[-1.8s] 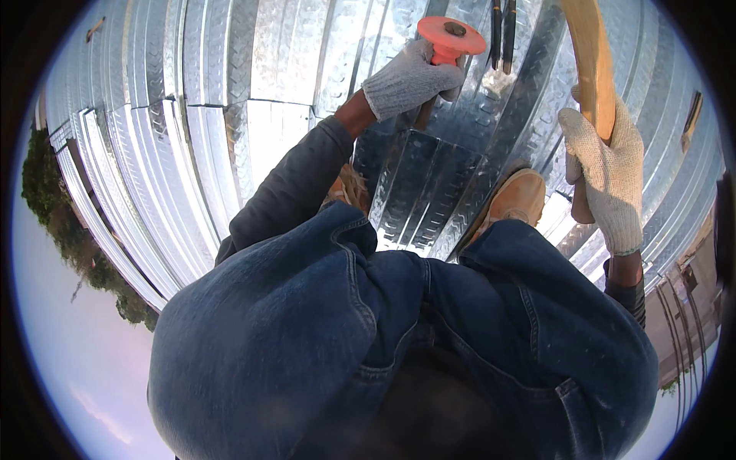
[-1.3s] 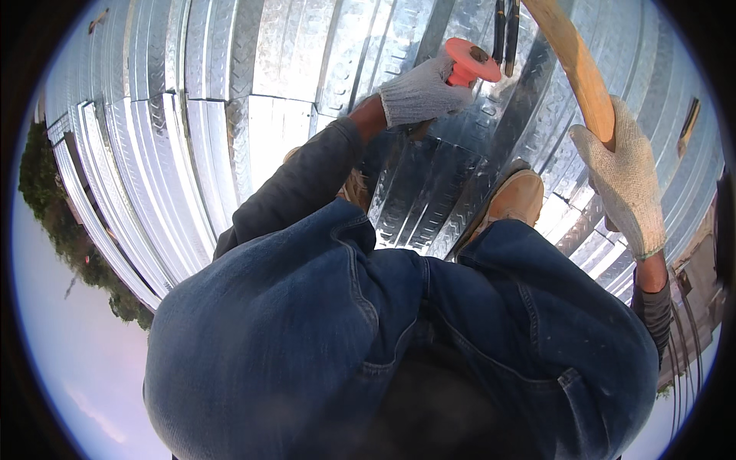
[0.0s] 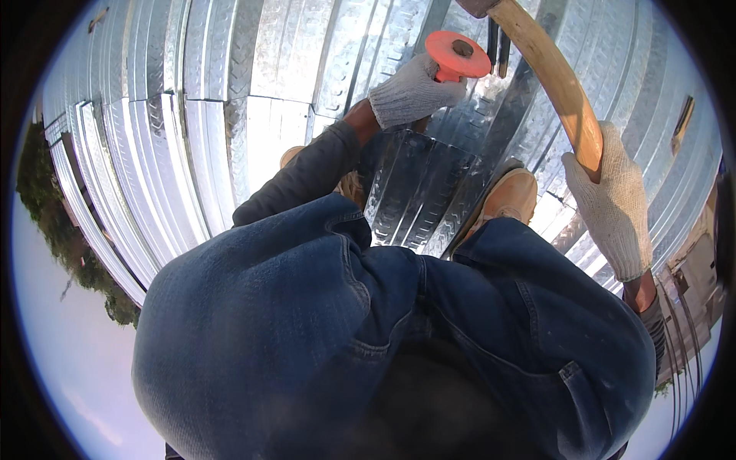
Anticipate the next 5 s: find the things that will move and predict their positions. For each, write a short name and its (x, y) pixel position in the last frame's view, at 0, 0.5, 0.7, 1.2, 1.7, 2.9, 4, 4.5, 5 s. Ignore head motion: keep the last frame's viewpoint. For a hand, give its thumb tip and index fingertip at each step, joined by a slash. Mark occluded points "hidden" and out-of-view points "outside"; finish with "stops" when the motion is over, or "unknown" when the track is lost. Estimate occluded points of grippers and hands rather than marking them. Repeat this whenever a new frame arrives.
chisel with orange hand guard: (447, 76) (432, 68) (448, 84) (445, 97) (428, 68) (458, 65) (451, 60) (444, 61) (432, 61)
hatchet with wooden handle: (560, 83) (607, 65) (578, 73) (534, 118) (562, 95) (599, 68) (613, 67) (554, 90) (552, 79)
left hand: (465, 89)/(461, 77) (452, 86)/(452, 81) (461, 98)/(458, 82) (463, 107)/(460, 87) (459, 84)/(444, 64) (470, 83)/(448, 62) (463, 73)/(448, 58) (458, 75)/(434, 68) (448, 71)/(430, 65)
right hand: (568, 159)/(586, 137) (576, 122)/(599, 104) (555, 139)/(576, 116) (545, 185)/(563, 159) (548, 162)/(564, 150) (563, 108)/(578, 104) (573, 100)/(584, 90) (563, 113)/(571, 86) (561, 110)/(563, 81)

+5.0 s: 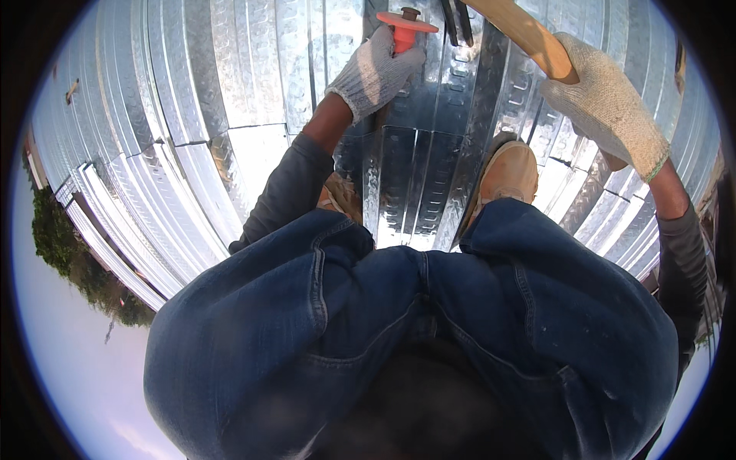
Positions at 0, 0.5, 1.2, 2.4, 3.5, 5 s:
chisel with orange hand guard: (401, 46) (409, 43) (454, 77) (406, 64) (410, 60) (414, 42)
hatchet with wooden handle: (532, 38) (544, 27) (550, 48) (546, 47) (518, 66) (621, 1)
left hand: (419, 53)/(402, 50) (430, 53)/(416, 48) (463, 95)/(449, 70) (437, 78)/(428, 52) (452, 60)/(433, 38) (457, 45)/(442, 41)
right hand: (549, 71)/(546, 38) (548, 78)/(548, 36) (554, 114)/(553, 92) (533, 121)/(554, 89) (562, 135)/(575, 95) (607, 45)/(620, 18)

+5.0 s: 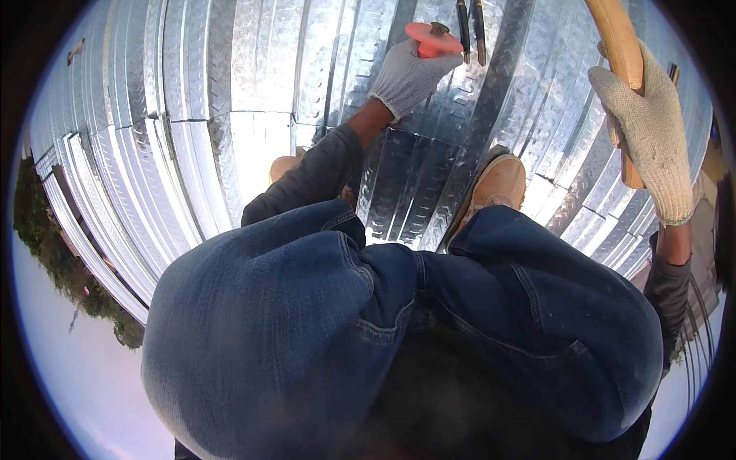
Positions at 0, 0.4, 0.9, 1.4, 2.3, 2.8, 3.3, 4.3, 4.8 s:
chisel with orange hand guard: (427, 54) (427, 69) (437, 72) (429, 57) (450, 65) (438, 57) (442, 55) (432, 74) (438, 58)
hatchet with wooden handle: (620, 40) (612, 48) (592, 59) (586, 64) (587, 76) (534, 71) (584, 40) (583, 69) (561, 73)
left hand: (466, 62)/(451, 57) (464, 77)/(449, 59) (477, 84)/(464, 67) (468, 72)/(455, 64) (485, 78)/(468, 62) (469, 66)/(453, 70) (470, 70)/(449, 70) (464, 82)/(449, 79) (467, 70)/(450, 74)
right hand: (602, 75)/(616, 54) (583, 80)/(596, 62) (563, 102)/(580, 77) (554, 108)/(575, 79) (582, 139)/(596, 108) (561, 107)/(565, 67) (579, 86)/(577, 58) (575, 120)/(581, 91) (554, 122)/(563, 91)

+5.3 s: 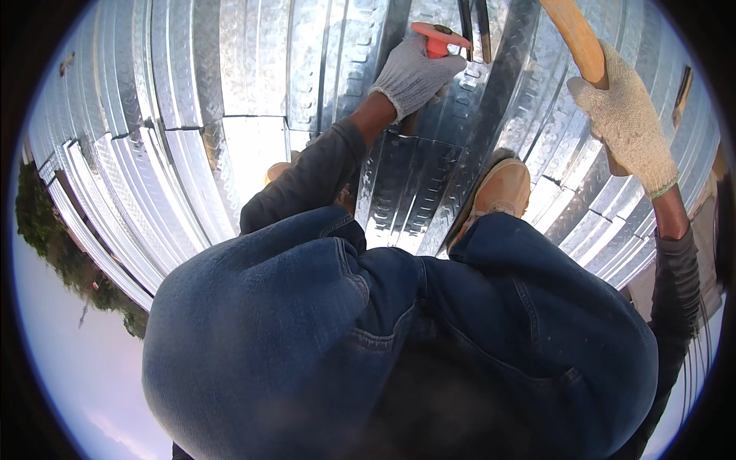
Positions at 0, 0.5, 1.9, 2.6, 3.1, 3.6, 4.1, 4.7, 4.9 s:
chisel with orange hand guard: (435, 52) (427, 58) (435, 51) (401, 24) (425, 42) (444, 54) (432, 52) (436, 55) (435, 56)
hatchet with wooden handle: (581, 40) (536, 76) (558, 119) (560, 97) (556, 86) (549, 75) (546, 67) (618, 30) (536, 81)
left hand: (462, 67)/(445, 68) (461, 72)/(444, 74) (463, 59)/(453, 52) outside (462, 47)/(449, 44) (470, 64)/(454, 53) (461, 61)/(443, 59) (465, 68)/(444, 53) (460, 70)/(440, 54)
right hand: (575, 82)/(580, 50) (564, 120)/(560, 89) (527, 191)/(545, 160) (541, 175)/(553, 154) (529, 148)/(548, 120) (533, 139)/(547, 114) (575, 110)/(576, 78) (593, 82)/(599, 53) (564, 143)/(564, 114)

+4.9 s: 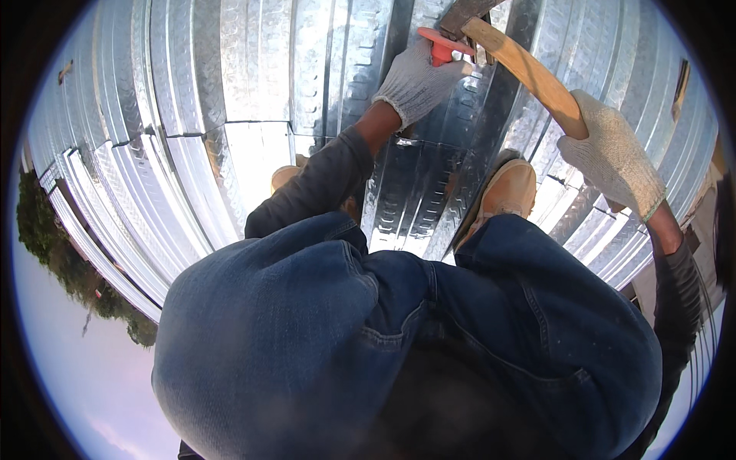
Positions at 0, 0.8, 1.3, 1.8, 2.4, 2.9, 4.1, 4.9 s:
chisel with orange hand guard: (439, 58) (431, 71) (433, 56) (433, 51) (434, 55) (439, 53) (422, 88) (424, 98)
hatchet with wooden handle: (541, 80) (569, 90) (564, 71) (596, 18) (552, 60) (594, 30) (547, 91) (532, 88)
left hand: (465, 70)/(443, 55) (462, 85)/(443, 68) (460, 69)/(441, 63) (455, 66)/(440, 50) (456, 68)/(437, 54) (460, 70)/(438, 56) (454, 93)/(433, 75) (459, 105)/(445, 85)
right hand: (569, 142)/(569, 113) (572, 157)/(582, 111) (554, 131)/(564, 86) (583, 62)/(585, 31) (581, 103)/(577, 73) (586, 84)/(583, 48) (557, 161)/(564, 121) (539, 156)/(548, 127)

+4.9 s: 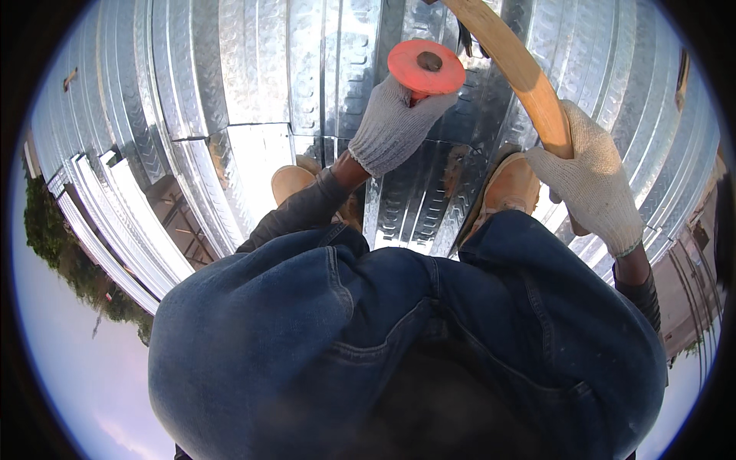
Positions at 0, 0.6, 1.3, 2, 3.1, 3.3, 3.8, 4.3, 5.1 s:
chisel with orange hand guard: (419, 95) (404, 28) (315, 89) (293, 169) (311, 148) (306, 148) (310, 144) (301, 129) (306, 129)
hatchet with wooden handle: (527, 78) (570, 101) (472, 236) (450, 186) (464, 153) (469, 157) (466, 171) (452, 179) (483, 142)
left hand: (454, 100)/(439, 82) outside (335, 99)/(319, 75) (314, 171)/(302, 147) (329, 158)/(314, 138) (330, 156)/(314, 136) (331, 155)/(311, 136) (333, 137)/(322, 115) (339, 115)/(335, 128)
right hand: (537, 148)/(546, 118) (567, 165)/(584, 129) (478, 282)/(502, 254) (484, 213)/(506, 194) (476, 191)/(500, 177) (475, 204)/(498, 195) (478, 210)/(503, 207) (460, 216)/(483, 214) (480, 188)/(488, 198)

